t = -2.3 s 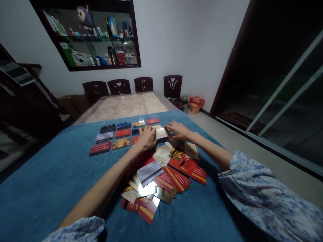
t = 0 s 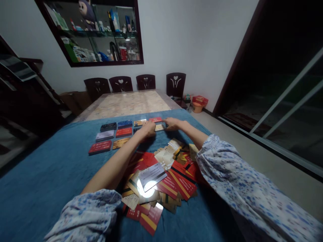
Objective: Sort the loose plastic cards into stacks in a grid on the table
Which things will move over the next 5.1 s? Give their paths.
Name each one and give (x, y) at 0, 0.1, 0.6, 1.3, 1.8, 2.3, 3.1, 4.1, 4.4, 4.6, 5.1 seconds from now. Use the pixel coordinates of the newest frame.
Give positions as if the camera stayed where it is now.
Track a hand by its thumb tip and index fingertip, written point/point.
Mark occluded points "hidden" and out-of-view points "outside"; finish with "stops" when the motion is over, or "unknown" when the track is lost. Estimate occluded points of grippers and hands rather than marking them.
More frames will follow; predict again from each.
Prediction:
gold plastic card: (194, 151) (194, 151) (194, 151) (194, 151) (193, 151) (194, 153) (187, 153) (188, 149) (188, 147) (186, 146) (184, 145)
left hand: (152, 134)/(154, 130) (152, 133)/(154, 129) (154, 135)/(158, 134) (166, 146)/(167, 147) (180, 156)/(182, 155) (187, 163)/(191, 162) (187, 162)/(181, 160) (181, 153)/(178, 160) (180, 148)/(177, 156) (178, 148)/(177, 155) (175, 147)/(179, 147)
right hand: (165, 129)/(162, 124) (168, 128)/(163, 124) (181, 131)/(179, 133) (187, 145)/(186, 147) (190, 149)/(187, 149) (197, 148)/(187, 146) (195, 153)/(190, 152) (199, 153)/(191, 154) (197, 150)/(191, 151) (197, 149)/(190, 149) (194, 147)/(189, 142)

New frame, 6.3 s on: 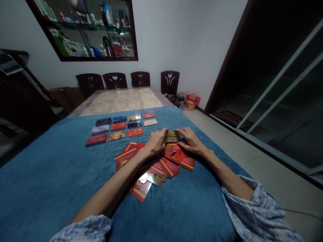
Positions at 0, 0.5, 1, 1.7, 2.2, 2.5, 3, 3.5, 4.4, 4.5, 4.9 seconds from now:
gold plastic card: (172, 136) (171, 135) (168, 134) (158, 126) (153, 120) (151, 120) stops
left hand: (163, 140)/(167, 135) (163, 141)/(167, 135) (160, 138)/(162, 133) (152, 132)/(153, 129) (147, 127)/(148, 124) (145, 126)/(147, 124) (144, 127)/(146, 128) (144, 128)/(146, 128) (144, 126)/(146, 124) (144, 125)/(146, 123) (145, 127)/(148, 126)
right hand: (178, 142)/(173, 131) (177, 140)/(173, 130) (173, 138)/(170, 130) (164, 130)/(163, 125) (159, 125)/(158, 123) (156, 124)/(155, 122) (156, 125)/(154, 122) (156, 124)/(155, 125) (158, 124)/(154, 121) (159, 124)/(154, 120) (163, 123)/(160, 124)

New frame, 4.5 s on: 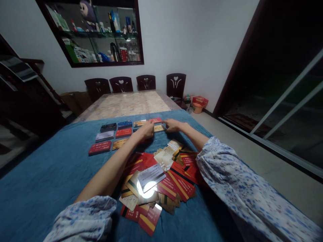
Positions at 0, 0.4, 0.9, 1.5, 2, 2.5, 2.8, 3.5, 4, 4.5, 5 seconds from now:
red plastic card: (188, 159) (188, 159) (188, 159) (188, 159) (190, 159) (190, 159) (189, 157) (187, 151) (187, 150) (191, 148) (189, 151)
left hand: (151, 131)/(153, 128) (152, 134)/(155, 132) (158, 142)/(162, 144) (181, 159)/(181, 156) (189, 167)/(184, 164) (186, 165)/(183, 162) (186, 159)/(182, 161) (174, 153)/(184, 152) (175, 151)/(181, 152) (179, 152)/(184, 148) (183, 152)/(188, 151)
right hand: (167, 130)/(162, 125) (172, 130)/(169, 130) (183, 138)/(181, 140) (192, 157)/(189, 153) (193, 165)/(187, 155) (192, 162)/(185, 156) (193, 157)/(187, 157) (194, 152)/(189, 152) (195, 150)/(193, 152) (199, 144)/(192, 142) (193, 149)/(185, 144)

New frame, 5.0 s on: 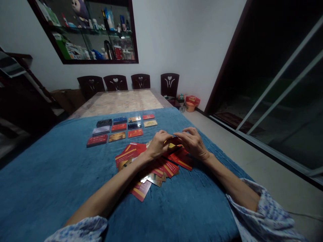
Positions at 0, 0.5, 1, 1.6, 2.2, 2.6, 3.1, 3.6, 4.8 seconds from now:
red plastic card: (175, 140) (172, 143) (171, 141) (171, 139) (169, 139) (165, 141) (154, 142) (137, 139) (117, 129)
left hand: (170, 141)/(175, 140) (162, 144)/(164, 146) (161, 143)/(168, 137) (161, 141)/(167, 136) (160, 144)/(166, 137) (158, 145)/(162, 136) (147, 148)/(150, 141) (131, 146)/(135, 141) (113, 135)/(116, 131)
right hand: (178, 138)/(172, 135) (178, 141)/(173, 139) (179, 141)/(173, 136) (178, 141)/(171, 134) (174, 144)/(171, 132) (171, 145)/(168, 134) (160, 147)/(159, 137) (146, 144)/(143, 136) (126, 132)/(126, 128)

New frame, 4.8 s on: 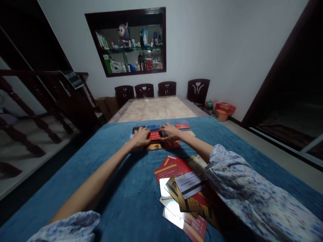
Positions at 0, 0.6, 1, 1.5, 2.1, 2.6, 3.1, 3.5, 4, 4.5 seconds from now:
left hand: (149, 141)/(150, 137) (148, 140)/(150, 136) (148, 140)/(150, 136) (148, 140)/(150, 136) (151, 143)/(154, 139) (166, 162)/(170, 159) (183, 194)/(185, 180) (183, 194)/(186, 182) (183, 193)/(187, 182) (179, 181)/(183, 178)
right hand: (161, 140)/(160, 135) (159, 138)/(159, 135) (160, 139)/(160, 136) (160, 139)/(159, 134) (171, 139)/(167, 136) (188, 158)/(185, 157) (199, 190)/(193, 179) (198, 191)/(192, 181) (196, 191)/(191, 179) (198, 176)/(191, 173)

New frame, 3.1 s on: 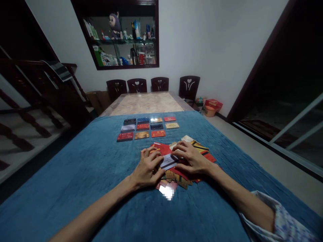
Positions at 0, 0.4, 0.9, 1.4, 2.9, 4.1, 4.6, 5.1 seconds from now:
lavender plastic card: (168, 161) (168, 161) (168, 160) (168, 159) (162, 147) (156, 148) (147, 143) (137, 136)
left hand: (163, 169)/(165, 159) (163, 169)/(166, 160) (162, 168)/(166, 160) (159, 160)/(163, 158) (151, 150)/(157, 143) (148, 155)/(151, 143) (138, 150)/(143, 138) (129, 142)/(134, 134)
right hand: (174, 166)/(171, 158) (173, 166)/(170, 160) (172, 166)/(169, 158) (175, 156)/(170, 155) (171, 148)/(164, 142) (162, 154)/(159, 143) (152, 149)/(150, 139) (142, 142)/(142, 134)

